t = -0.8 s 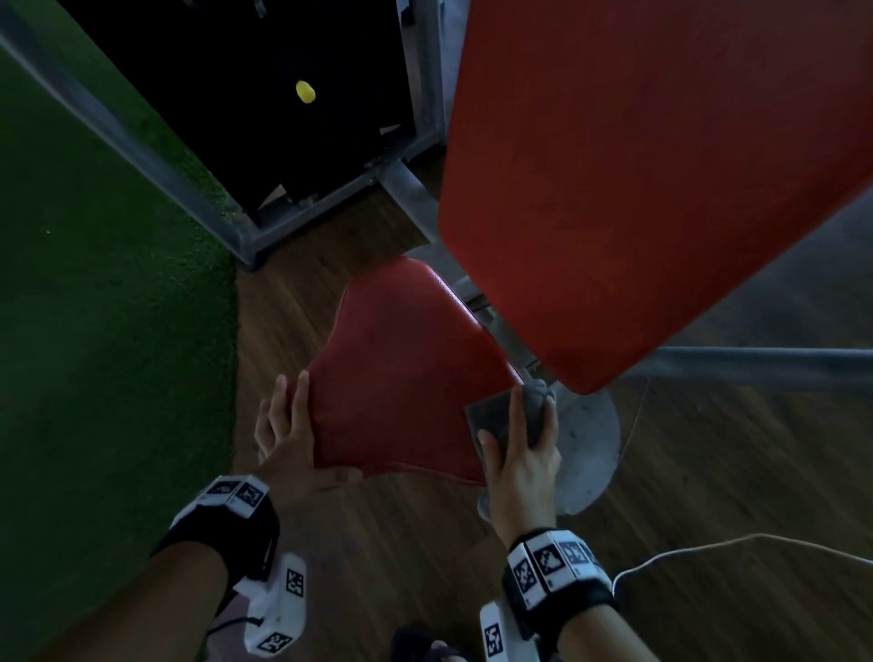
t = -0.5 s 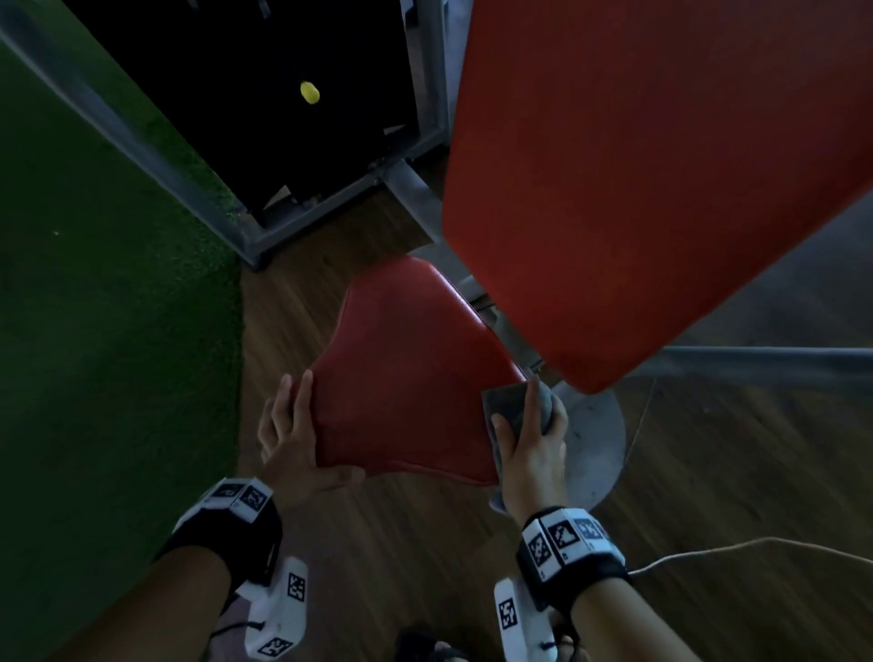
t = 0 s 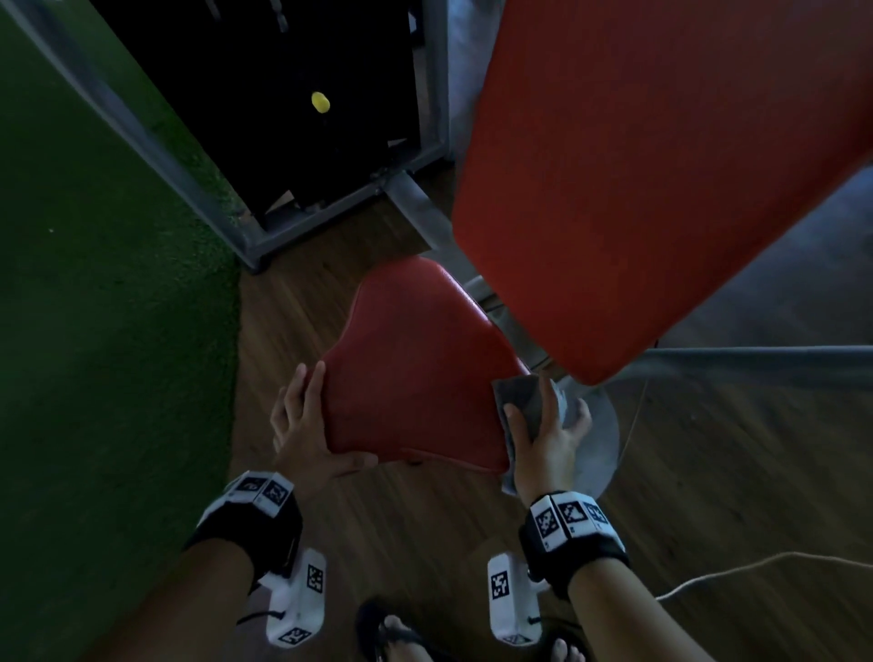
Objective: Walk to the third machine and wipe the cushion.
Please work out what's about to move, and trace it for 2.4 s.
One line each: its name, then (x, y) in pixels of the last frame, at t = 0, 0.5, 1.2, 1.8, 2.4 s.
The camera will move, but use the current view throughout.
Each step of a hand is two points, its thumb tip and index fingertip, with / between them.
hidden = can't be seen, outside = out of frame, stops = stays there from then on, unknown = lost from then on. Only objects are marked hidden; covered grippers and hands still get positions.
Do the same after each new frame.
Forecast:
grey cleaning cloth: (525, 403) (529, 392) (523, 417) (520, 423) (533, 424)
right hand: (514, 408)/(544, 376) (519, 397)/(551, 372) (505, 433)/(537, 397) (500, 433)/(541, 406) (532, 414)/(567, 403)

